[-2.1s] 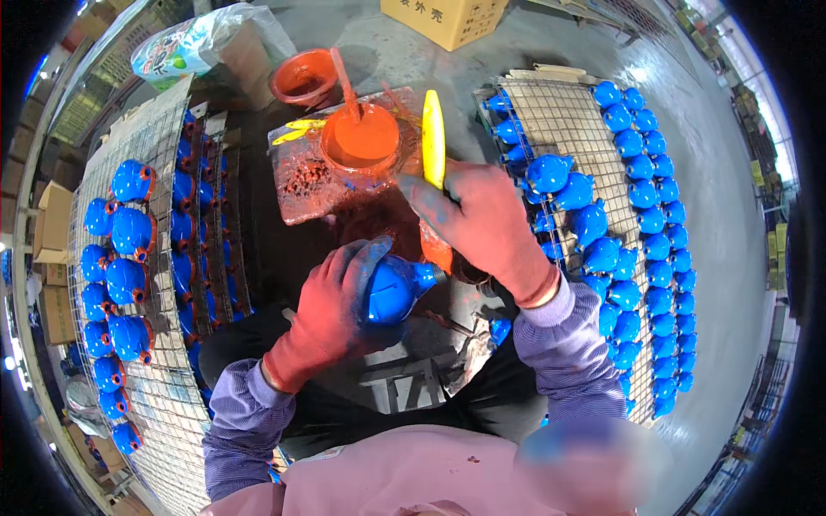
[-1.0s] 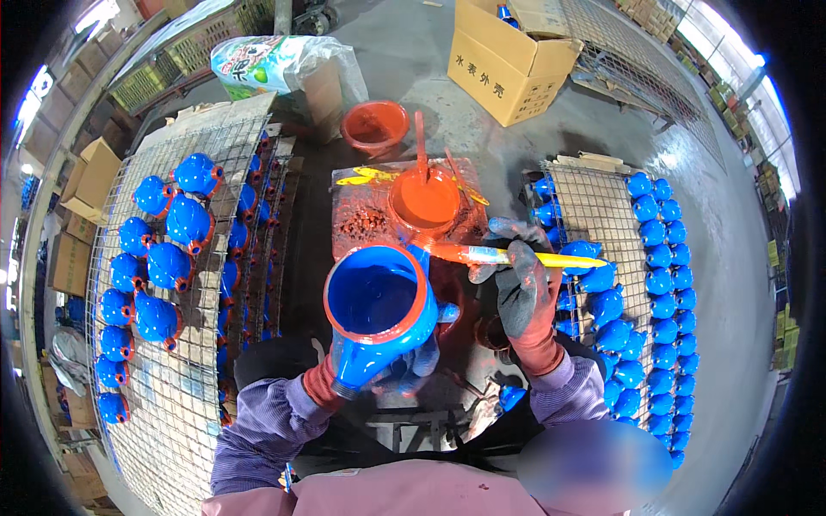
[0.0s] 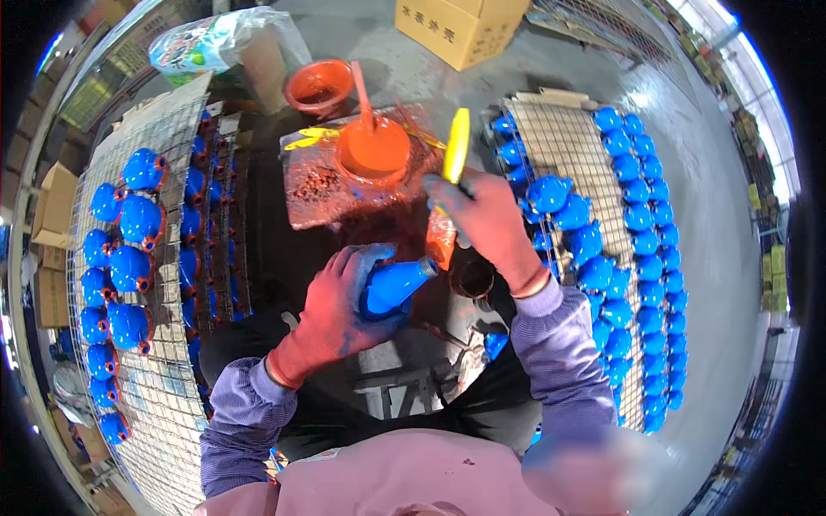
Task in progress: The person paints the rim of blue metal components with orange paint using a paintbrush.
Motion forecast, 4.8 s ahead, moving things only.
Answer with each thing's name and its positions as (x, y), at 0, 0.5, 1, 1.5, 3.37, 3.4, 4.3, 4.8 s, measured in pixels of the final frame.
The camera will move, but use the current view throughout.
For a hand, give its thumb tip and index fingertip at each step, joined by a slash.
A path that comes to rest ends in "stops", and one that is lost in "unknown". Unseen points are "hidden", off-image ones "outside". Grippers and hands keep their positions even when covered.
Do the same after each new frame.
yellow-handled paintbrush: (449, 191) (437, 215) (475, 215) (450, 203) (460, 227) (454, 231) (477, 312) (553, 269)
blue metal housing: (390, 286) (398, 282) (386, 273) (375, 325) (299, 190) (296, 187) (128, 352) (129, 356)
left hand: (400, 311)/(387, 252) (395, 310)/(386, 250) (385, 277)/(378, 241) (322, 302)/(405, 264) (232, 191)/(275, 160) (229, 191)/(269, 159) (133, 376)/(103, 344) (127, 351)/(106, 344)
right hand: (433, 186)/(445, 193) (404, 239)/(423, 212) (456, 214)/(456, 189) (478, 196)/(445, 174) (451, 238)/(454, 209) (446, 237)/(448, 207) (455, 322)/(457, 280) (549, 266)/(555, 239)

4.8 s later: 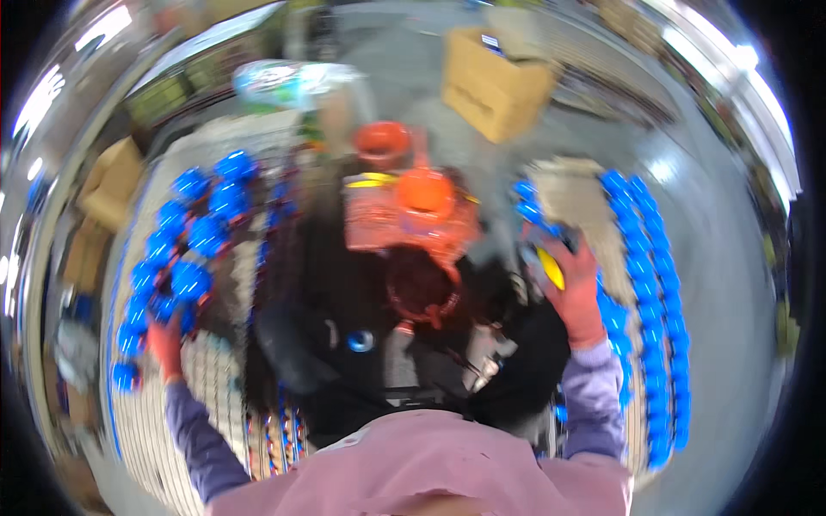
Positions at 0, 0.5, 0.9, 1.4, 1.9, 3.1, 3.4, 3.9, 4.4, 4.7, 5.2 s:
yellow-handled paintbrush: (545, 262) (564, 238) (533, 244) (551, 230) (441, 172) (440, 201) (455, 201) (515, 198) (529, 214) (518, 257) (483, 265)
blue metal housing: (555, 236) (555, 236) (540, 243) (513, 256) (379, 224) (315, 179) (338, 185) (417, 245) (448, 281) (437, 249) (412, 231)
left hand: (175, 309)/(152, 298) (273, 261)/(261, 221) (437, 276)/(439, 244) (448, 259)/(450, 233) (325, 201)/(381, 192) (306, 204)/(307, 180) (320, 200)/(339, 187) (436, 285)/(401, 209) (445, 308)/(445, 246) (445, 291)/(420, 216) (399, 233)/(413, 230)
right hand: (542, 263)/(543, 238) (560, 249)/(555, 238) (534, 263)/(527, 255) (535, 255)/(538, 236) (425, 197)/(415, 166) (441, 205)/(443, 196) (456, 206)/(454, 195) (513, 190)/(506, 185) (501, 218)/(503, 210) (484, 264)/(502, 229) (470, 286)/(467, 252)

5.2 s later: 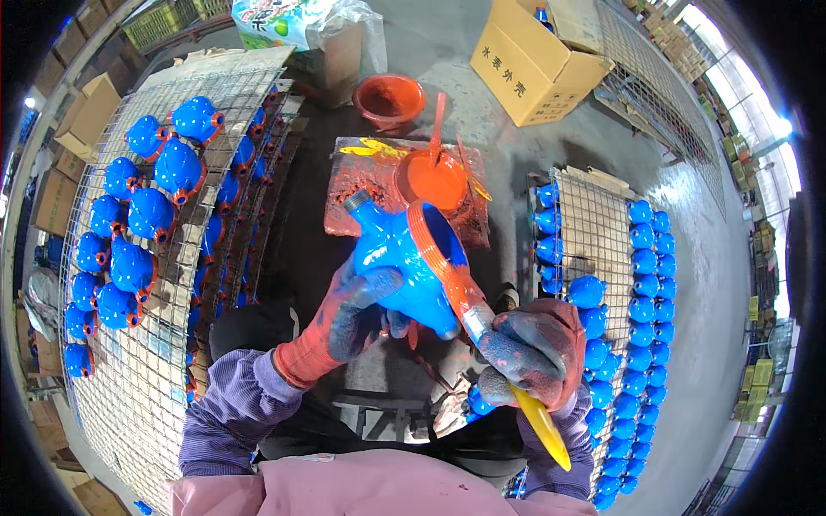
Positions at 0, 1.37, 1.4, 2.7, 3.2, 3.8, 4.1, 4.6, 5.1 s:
yellow-handled paintbrush: (503, 364) (503, 259) (505, 259) (527, 254) (550, 243) (493, 253) (502, 292) (522, 265) (515, 266)
blue metal housing: (408, 264) (427, 328) (426, 327) (398, 284) (408, 322) (429, 332) (430, 316) (417, 322) (400, 367)
left hand: (386, 276)/(408, 256) (420, 361)/(432, 284) (419, 360)/(431, 283) (333, 236)/(425, 249) (383, 286)/(428, 265) (417, 363)/(433, 300) (423, 350)/(427, 287) (402, 307)/(431, 268) (374, 332)/(449, 320)
right hand: (474, 376)/(489, 352) (477, 265)/(495, 269) (477, 267)/(494, 269) (533, 248)/(519, 230) (547, 234)/(533, 221) (472, 259)/(490, 265) (472, 298)/(476, 282) (536, 261)/(518, 238) (516, 273)/(507, 244)

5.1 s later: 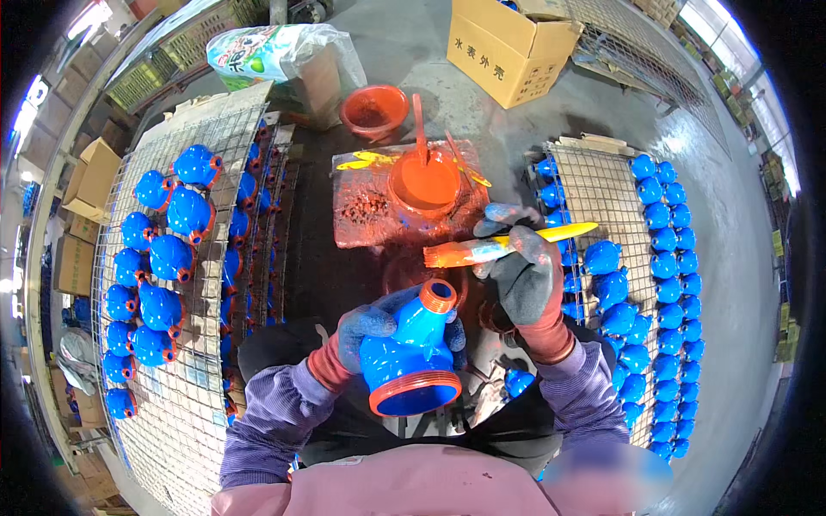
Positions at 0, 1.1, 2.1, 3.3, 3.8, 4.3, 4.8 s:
yellow-handled paintbrush: (510, 243) (525, 270) (513, 265) (483, 286) (654, 250) (567, 260) (600, 233)
blue metal housing: (410, 355) (404, 278) (385, 237) (156, 389) (152, 371) (157, 385) (157, 385)
blue metal housing: (603, 257) (603, 257) (603, 257) (603, 257) (603, 257) (603, 257) (540, 247)
left hand: (379, 325)/(451, 304) (353, 243)/(399, 238) (324, 223)/(380, 206) (150, 392)/(129, 381) (144, 363)/(131, 350) (211, 327)/(191, 286) (450, 257)/(482, 261)
right hand: (511, 248)/(500, 223) (516, 270)/(520, 245) (508, 258)/(510, 242) (468, 286)/(463, 263) (641, 261)/(640, 233) (565, 275)/(563, 267) (575, 252)/(579, 237)

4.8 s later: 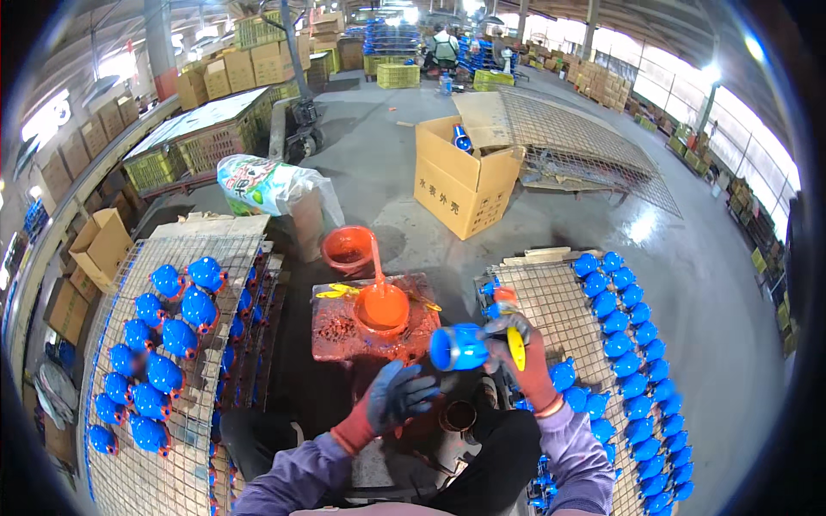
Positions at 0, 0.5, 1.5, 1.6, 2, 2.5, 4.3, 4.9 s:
yellow-handled paintbrush: (511, 330) (438, 340) (397, 315) (399, 322) (441, 300) (462, 321) (438, 345) (430, 335)
blue metal housing: (461, 348) (252, 291) (235, 305) (248, 308) (291, 319) (383, 394) (335, 358) (385, 395)
left hand: (393, 360)/(421, 365) (211, 317)/(246, 287) (217, 311)/(250, 290) (226, 310)/(261, 295) (283, 333)/(307, 317) (390, 430)/(382, 363) (306, 337)/(375, 348) (390, 426)/(381, 366)
right hand: (491, 349)/(494, 337) (434, 359)/(417, 332) (395, 319)/(397, 311) (400, 326)/(400, 318) (447, 304)/(441, 293) (449, 315)/(450, 323) (441, 348)/(438, 334) (418, 332)/(434, 341)

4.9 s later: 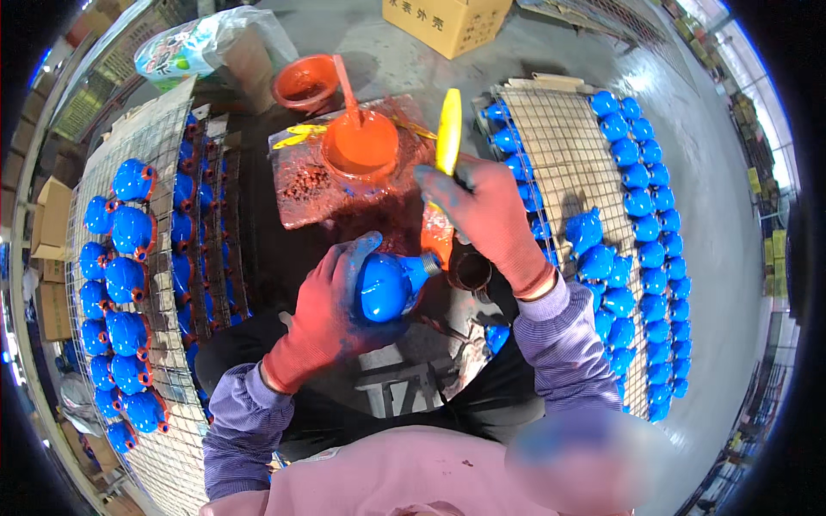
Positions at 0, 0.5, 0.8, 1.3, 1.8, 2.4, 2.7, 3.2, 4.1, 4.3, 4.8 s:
yellow-handled paintbrush: (443, 178) (449, 226) (468, 228) (460, 187) (485, 152) (436, 189) (433, 192) (462, 236) (473, 194) (481, 214) (493, 207)
blue metal housing: (388, 285) (388, 271) (379, 266) (322, 272) (260, 226) (393, 282) (400, 285) (379, 261) (369, 323) (376, 313) (360, 252)
left hand: (399, 322)/(374, 236) (398, 311)/(370, 229) (381, 283)/(369, 232) (320, 263)/(395, 261) (165, 240)/(265, 165) (399, 312)/(384, 250) (398, 312)/(388, 250) (395, 283)/(369, 232) (341, 308)/(407, 259) (357, 294)/(407, 252) (300, 222)/(355, 213)
right hand: (426, 175)/(448, 187) (421, 251)/(408, 230) (433, 232)/(439, 199) (466, 179)/(447, 162) (511, 143)/(471, 129) (419, 194)/(438, 196) (410, 211)/(432, 206) (424, 254)/(422, 215) (484, 194)/(459, 173) (491, 202)/(471, 182) (493, 201)/(492, 167)

